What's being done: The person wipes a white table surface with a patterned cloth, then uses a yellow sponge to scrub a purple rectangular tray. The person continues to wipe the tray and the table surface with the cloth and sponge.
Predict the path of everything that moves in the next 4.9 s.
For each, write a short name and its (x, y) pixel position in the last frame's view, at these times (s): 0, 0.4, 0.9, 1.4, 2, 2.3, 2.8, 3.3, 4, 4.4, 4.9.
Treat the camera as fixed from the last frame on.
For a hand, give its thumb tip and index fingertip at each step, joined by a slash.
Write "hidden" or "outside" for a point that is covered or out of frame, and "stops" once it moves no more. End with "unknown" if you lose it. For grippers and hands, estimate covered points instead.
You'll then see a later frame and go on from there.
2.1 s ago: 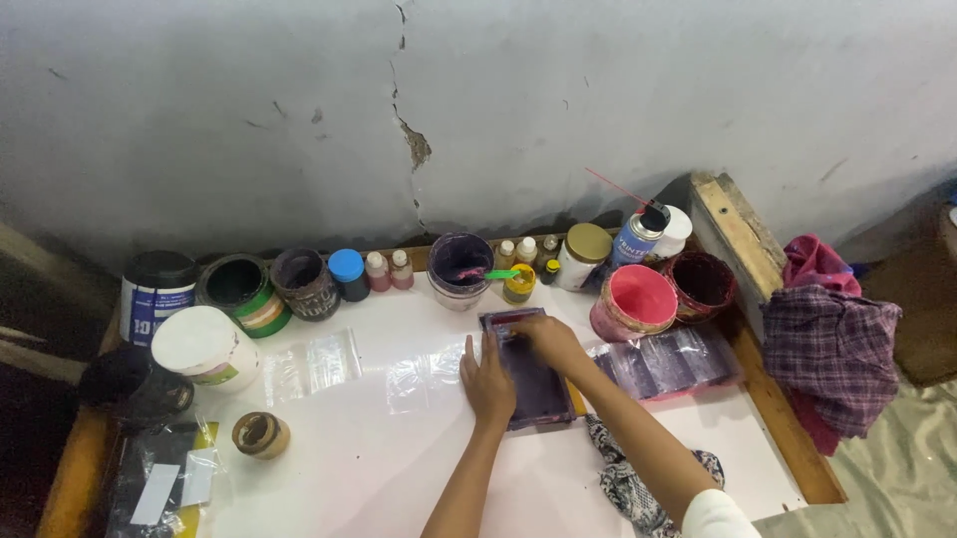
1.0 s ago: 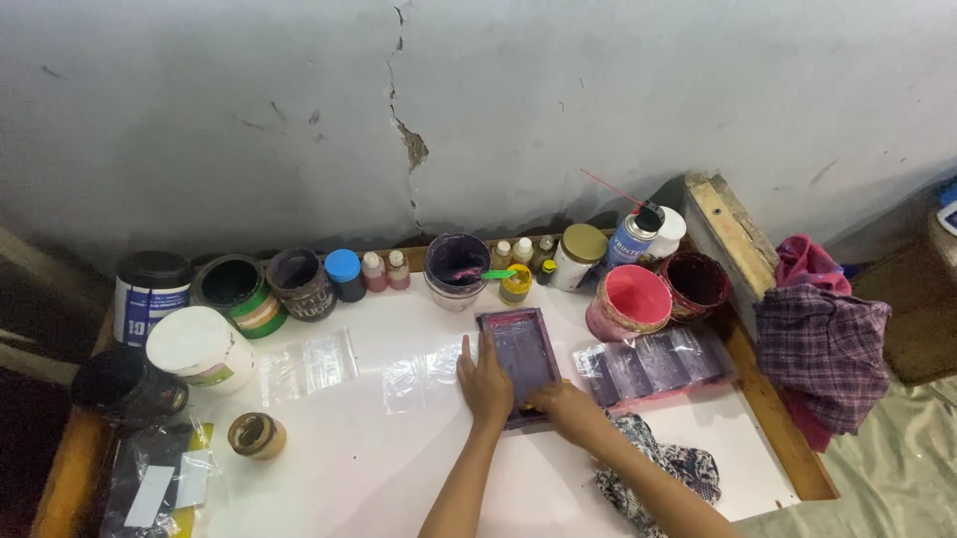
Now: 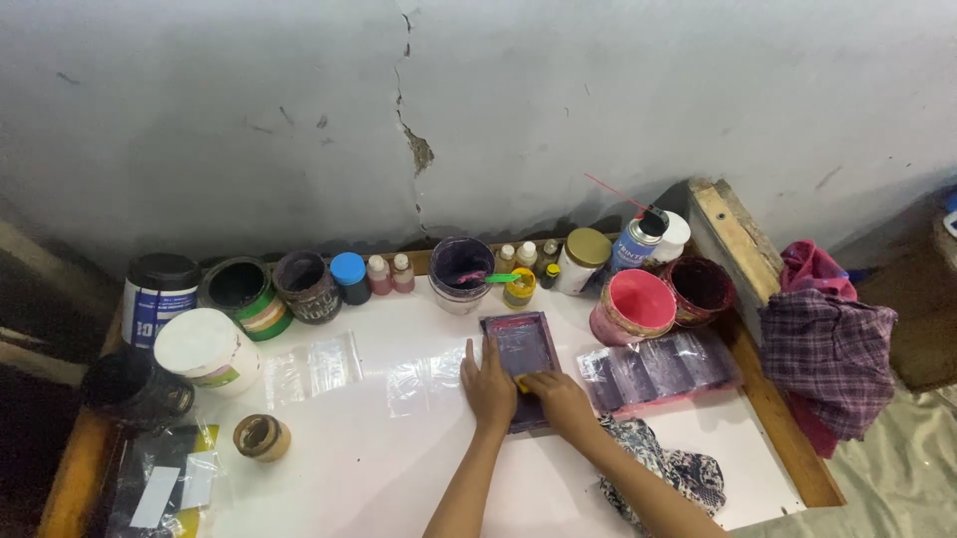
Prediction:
yellow sponge squeegee: (525, 384) (528, 389) (526, 393) (524, 352) (517, 370) (531, 405) (519, 336) (528, 367) (522, 394) (540, 359) (516, 367)
left hand: (498, 370)/(494, 336) (498, 371)/(489, 337) (542, 423)/(495, 363) stops
right hand: (538, 387)/(521, 381) (540, 399)/(523, 386) (534, 421)/(521, 391) (526, 351)/(514, 345) (528, 379)/(510, 367) (538, 414)/(523, 407) (529, 340)/(510, 332) (534, 377)/(520, 364) (521, 396)/(528, 403) (536, 365)/(539, 376) (518, 371)/(523, 380)

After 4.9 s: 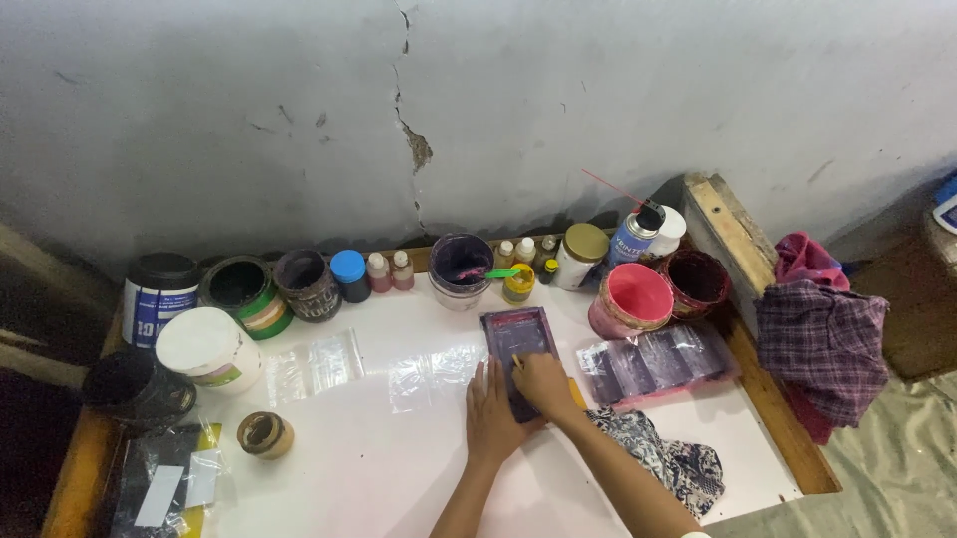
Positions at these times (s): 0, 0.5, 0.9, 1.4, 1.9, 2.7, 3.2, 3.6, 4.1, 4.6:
yellow sponge squeegee: (517, 362) (522, 352) (518, 332) (520, 365) (534, 400) (527, 364) (539, 402) (542, 407) (549, 408) (549, 407)
left hand: (550, 418)/(497, 360) (555, 419)/(495, 360) (553, 417)/(496, 360) (553, 418)/(497, 359) (551, 417)/(498, 359) (553, 417)/(497, 360) (548, 419)/(499, 359) (552, 420)/(497, 358) (492, 404)/(469, 376) (494, 404)/(473, 382)
right hand: (520, 365)/(525, 374) (526, 355)/(524, 360) (519, 332)/(510, 329) (528, 376)/(514, 363) (539, 414)/(529, 406) (537, 369)/(520, 359) (543, 412)/(533, 401) (548, 418)/(539, 407) (564, 378)/(569, 371) (559, 382)/(564, 376)

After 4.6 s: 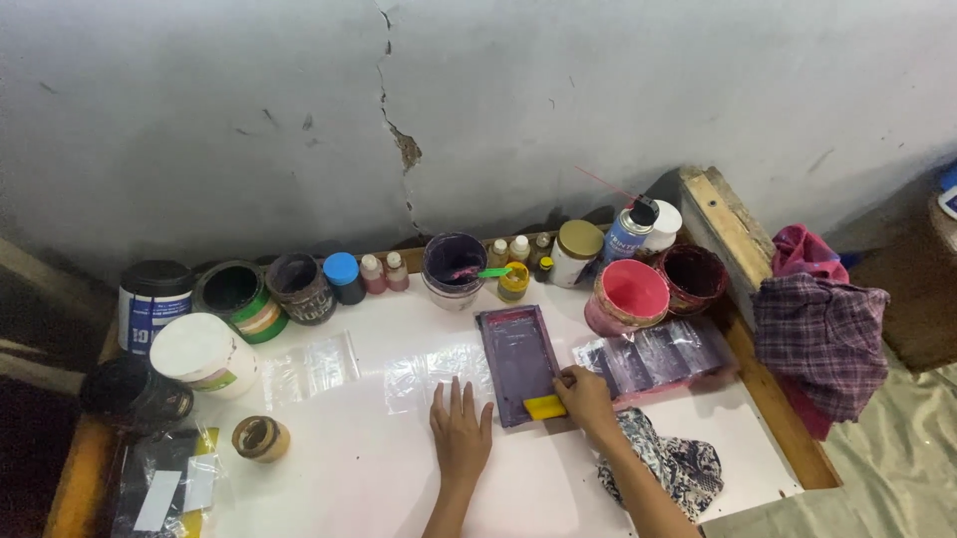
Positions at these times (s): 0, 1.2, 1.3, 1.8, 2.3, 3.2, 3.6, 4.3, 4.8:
purple rectangular screen frame tray: (522, 366) (526, 364) (528, 362) (501, 372) (470, 379) (483, 375) stops
yellow sponge squeegee: (546, 407) (551, 404) (553, 403) (527, 420) (491, 428) (501, 417) (501, 417) (496, 416) (493, 393)
left hand: (490, 405)/(468, 384) (487, 405)/(468, 384) (487, 405)/(468, 384) (468, 415)/(462, 396) (451, 421)/(441, 414) (462, 410)/(451, 398) (475, 440)/(448, 387) (508, 430)/(448, 375) (510, 430)/(446, 377)
right hand: (555, 381)/(560, 375) (561, 379)/(562, 372) (562, 378)/(564, 371) (539, 391)/(541, 381) (516, 400)/(515, 391) (540, 406)/(537, 392) (517, 411)/(516, 392) (496, 421)/(503, 425) (489, 393)/(494, 400)

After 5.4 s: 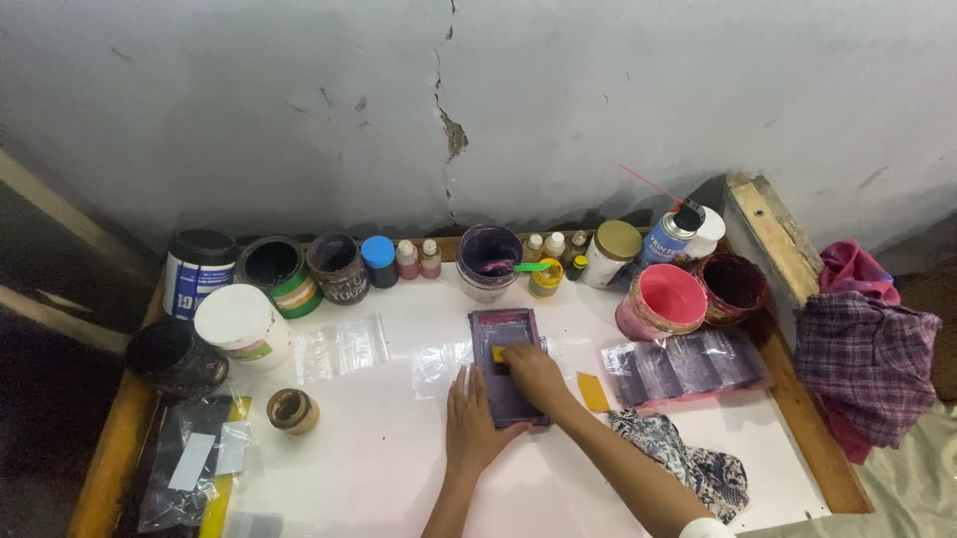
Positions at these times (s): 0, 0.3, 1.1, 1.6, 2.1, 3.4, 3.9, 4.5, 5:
yellow sponge squeegee: (504, 354) (508, 377) (504, 350) (506, 387) (501, 347) (503, 396) (506, 389) (497, 342) (503, 389)
left hand: (533, 423)/(474, 366) (527, 421)/(478, 366) (533, 423)/(473, 366) (532, 424)/(475, 367) (532, 424)/(473, 366) (492, 430)/(482, 338) (472, 397)/(480, 336) (472, 404)/(480, 336) (478, 397)/(478, 337)
right hand: (510, 366)/(503, 357) (516, 397)/(503, 378) (513, 364)/(500, 348) (522, 396)/(504, 388) (511, 358)/(498, 343) (516, 410)/(502, 394) (511, 392)/(499, 388) (504, 345)/(493, 341) (514, 393)/(498, 394)

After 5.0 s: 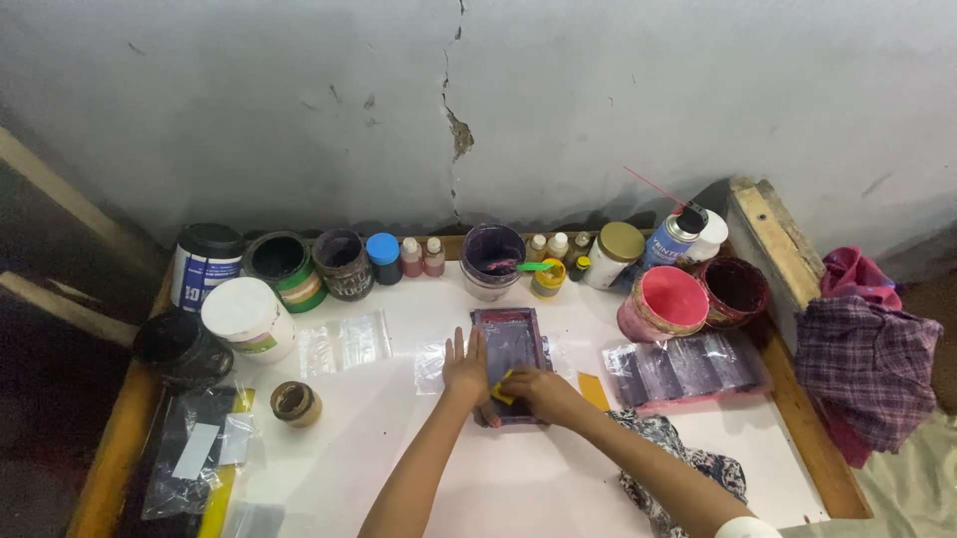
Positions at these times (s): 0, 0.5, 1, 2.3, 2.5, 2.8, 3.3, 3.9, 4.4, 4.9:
yellow sponge squeegee: (505, 389) (511, 339) (509, 353) (506, 346) (512, 344) (506, 328) (506, 356) (510, 382) (502, 326) (503, 381)
right hand: (516, 392)/(500, 393) (521, 337)/(509, 339) (521, 355)/(510, 353) (505, 352)/(512, 356) (515, 351)/(519, 358) (504, 334)/(504, 331) (509, 366)/(502, 361) (518, 386)/(513, 386) (505, 328)/(499, 327) (516, 386)/(503, 383)

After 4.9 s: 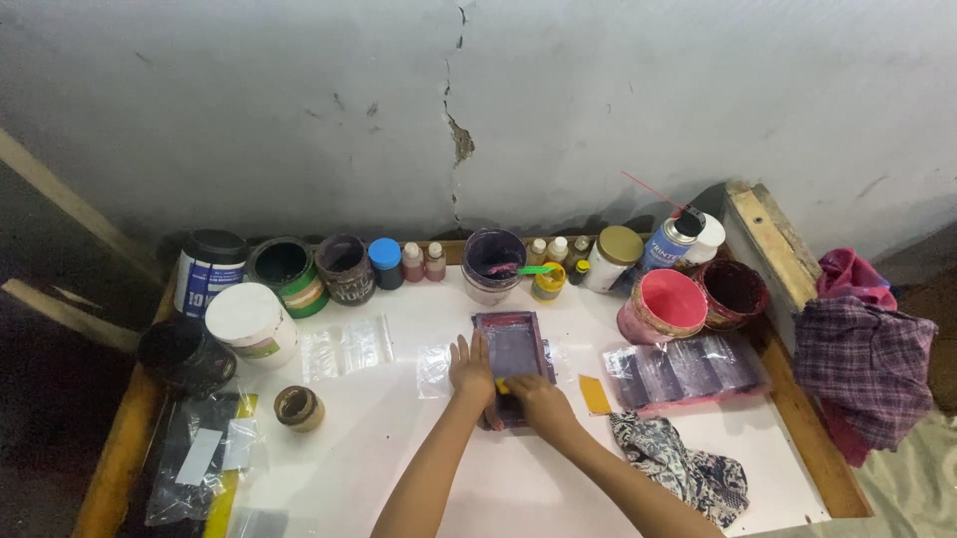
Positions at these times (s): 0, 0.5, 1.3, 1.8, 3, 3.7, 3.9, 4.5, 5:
yellow sponge squeegee: (505, 386) (512, 333) (517, 392) (516, 393) (501, 364) (519, 367) (511, 334) (515, 370) (519, 409)
left hand: (478, 401)/(484, 341) (476, 387)/(484, 340) (477, 398)/(483, 339) (536, 428)/(486, 364) stops
right hand: (519, 390)/(506, 387) (521, 336)/(510, 333) (532, 407)/(517, 389) (527, 418)/(516, 388) (515, 374)/(498, 362) (536, 367)/(518, 372) (528, 337)/(511, 329) (524, 383)/(514, 368) (534, 422)/(521, 405)

